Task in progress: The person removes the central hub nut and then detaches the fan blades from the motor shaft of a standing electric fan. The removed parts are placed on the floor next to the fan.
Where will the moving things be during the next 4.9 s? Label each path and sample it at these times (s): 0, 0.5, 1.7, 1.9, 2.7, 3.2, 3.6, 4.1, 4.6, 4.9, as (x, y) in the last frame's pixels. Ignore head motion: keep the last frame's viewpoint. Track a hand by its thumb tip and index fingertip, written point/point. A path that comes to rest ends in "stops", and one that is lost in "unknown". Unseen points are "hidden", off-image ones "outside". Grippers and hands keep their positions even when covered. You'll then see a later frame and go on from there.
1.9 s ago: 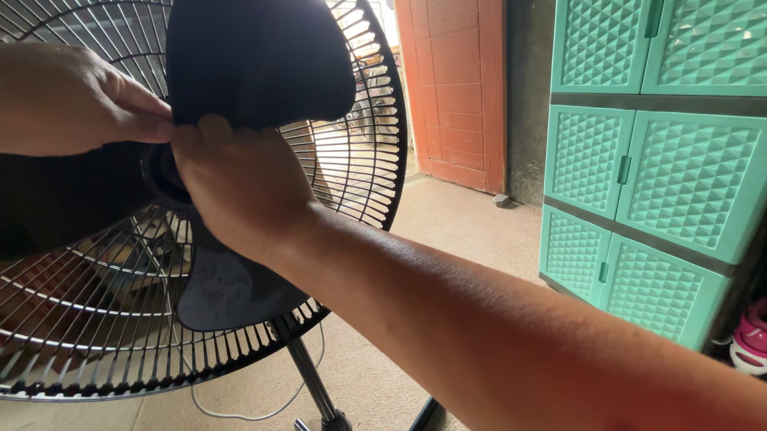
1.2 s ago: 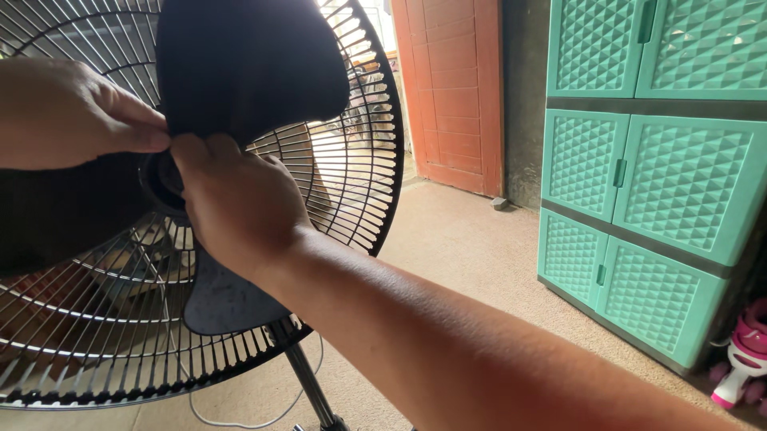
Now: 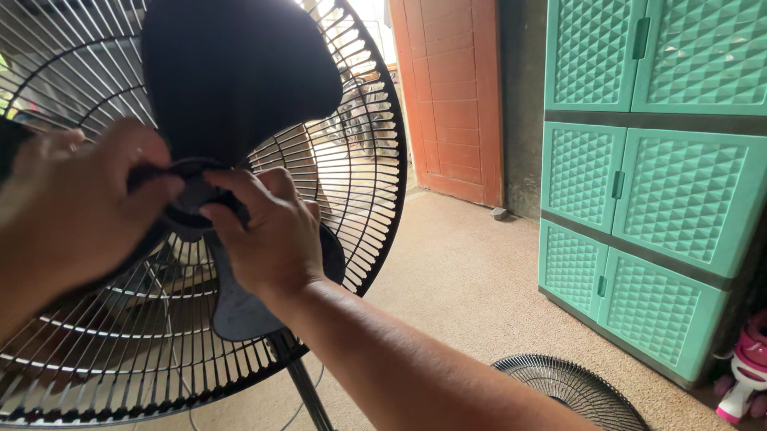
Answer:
black three-blade fan propeller: (192, 189) (187, 195) (195, 185) (191, 189) (185, 190) (179, 192) (182, 192) (177, 193) stops
round black hub nut: (194, 195) (185, 201) (187, 197) (183, 200) (178, 199) (172, 198) (178, 199) (172, 199) stops
left hand: (178, 186)/(155, 162) (196, 222)/(181, 179) (194, 222)/(177, 177) (194, 221)/(165, 175) (192, 222)/(166, 172) (188, 214)/(153, 184) (183, 217)/(164, 184) (174, 215)/(145, 184) (183, 222)/(141, 190) (169, 215)/(151, 186)
right hand: (206, 212)/(213, 179) (226, 215)/(204, 179) (229, 253)/(237, 150) (221, 219)/(199, 121) (220, 193)/(171, 146) (222, 185)/(171, 148) (236, 187)/(184, 152) (244, 177)/(195, 154) (240, 178)/(204, 161) (247, 185)/(202, 160)

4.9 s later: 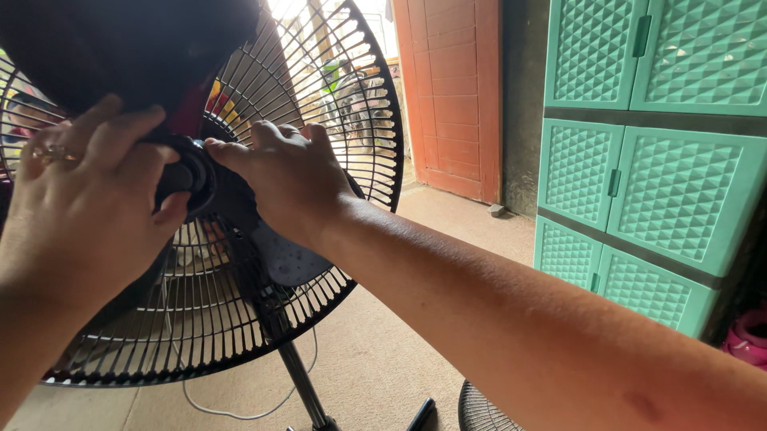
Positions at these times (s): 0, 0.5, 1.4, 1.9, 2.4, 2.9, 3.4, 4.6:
black three-blade fan propeller: (180, 175) (179, 170) (190, 170) (196, 170) (205, 165) (198, 161) (199, 160) (200, 166)
round black hub nut: (175, 180) (178, 177) (186, 174) (194, 175) (204, 172) (194, 166) (196, 165) (199, 173)
left hand: (173, 198)/(155, 168) (176, 206)/(76, 103) (161, 166)/(149, 128) (167, 165)/(156, 132) (169, 164)/(159, 127) (164, 163)/(158, 126) (170, 163)/(155, 124) (197, 173)/(180, 117)
right hand: (253, 170)/(207, 143) (209, 191)/(172, 159) (200, 199)/(194, 152) (209, 191)/(213, 159) (199, 189)/(202, 151) (199, 190)/(192, 142) (195, 186)/(193, 145) (235, 220)/(215, 152)

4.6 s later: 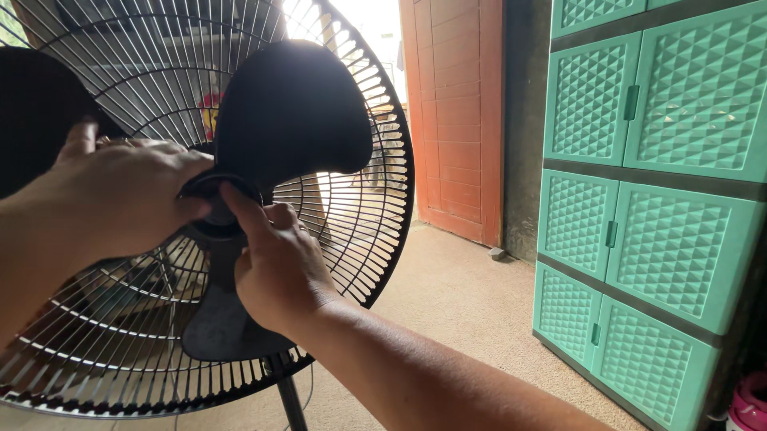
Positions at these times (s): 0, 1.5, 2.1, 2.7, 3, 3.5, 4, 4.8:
black three-blade fan propeller: (221, 201) (214, 197) (222, 199) (218, 204) (211, 202) (204, 202) stops
round black hub nut: (219, 208) (213, 205) (217, 205) (213, 209) (205, 207) stops
left hand: (216, 207)/(206, 154) (207, 215)/(182, 186) (230, 206)/(214, 154) (225, 209)/(231, 163) (201, 223)/(196, 163) (204, 254)/(149, 216) (192, 214)/(144, 205) (192, 200)/(157, 202)
right hand: (248, 253)/(236, 190) (237, 265)/(235, 185) (237, 276)/(243, 196) (247, 218)/(210, 171) (244, 214)/(203, 189) (219, 219)/(192, 188) (227, 219)/(211, 181) (220, 223)/(215, 198)

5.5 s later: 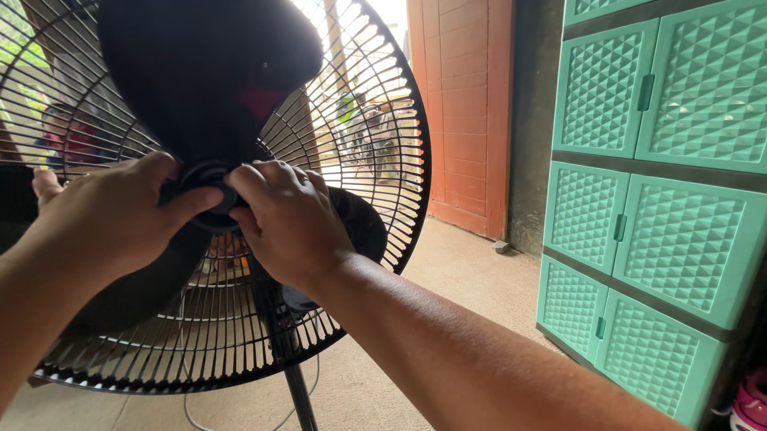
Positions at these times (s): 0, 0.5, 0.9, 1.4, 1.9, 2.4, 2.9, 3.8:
left hand: (209, 198)/(165, 182) (217, 187)/(176, 163) (219, 204)/(186, 158) (209, 196)/(179, 164) (204, 204)/(173, 187) (212, 201)/(197, 176) (224, 210)/(208, 172) (227, 214)/(203, 171)
right hand: (234, 214)/(232, 184) (241, 221)/(246, 182) (266, 230)/(241, 181) (260, 234)/(238, 173) (252, 190)/(217, 139) (249, 209)/(261, 164) (246, 206)/(257, 160) (244, 201)/(263, 165)

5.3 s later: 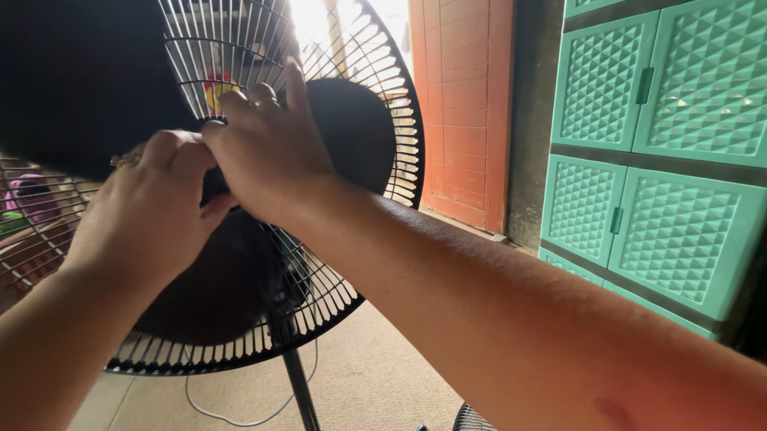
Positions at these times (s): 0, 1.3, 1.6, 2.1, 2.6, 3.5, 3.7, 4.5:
round black hub nut: (213, 183) (215, 181) (218, 182) (224, 183) (225, 179) (228, 179) (227, 176) (218, 180)
left hand: (228, 204)/(192, 163) (222, 200)/(198, 165) (226, 198)/(197, 161) (228, 200)/(223, 161) (239, 198)/(203, 165) (234, 193)/(208, 151) (235, 194)/(206, 157) (211, 197)/(199, 162)
right hand: (226, 167)/(219, 141) (236, 185)/(249, 153) (241, 184)/(254, 154) (233, 156)/(217, 118) (242, 160)/(232, 148) (249, 170)/(237, 146) (248, 176)/(235, 145) (215, 201)/(250, 146)

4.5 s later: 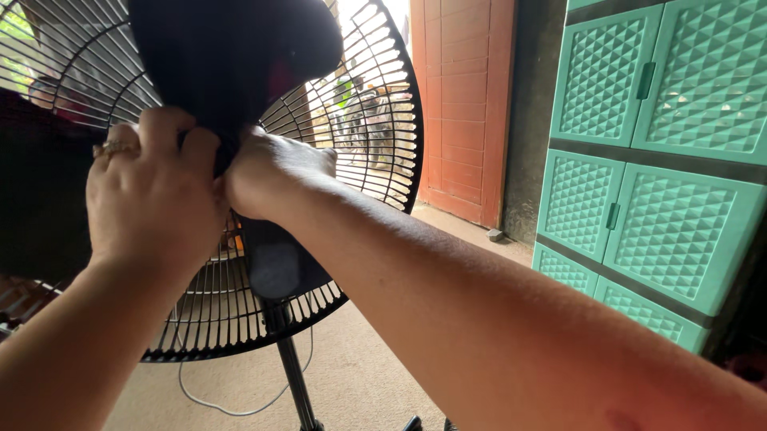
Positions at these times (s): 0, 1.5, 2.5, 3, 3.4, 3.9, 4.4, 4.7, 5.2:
left hand: (212, 181)/(200, 145) (229, 186)/(195, 141) (211, 182)/(190, 151) (213, 176)/(194, 150) (223, 176)/(197, 152) (241, 182)/(192, 147) (243, 186)/(194, 139) (233, 186)/(214, 141) (229, 187)/(208, 142)
right hand: (216, 185)/(252, 131) (248, 174)/(272, 131) (238, 179)/(226, 146) (224, 181)/(234, 152) (237, 188)/(236, 151) (293, 198)/(273, 164) (289, 206)/(270, 164) (292, 206)/(272, 163) (292, 200)/(275, 163)

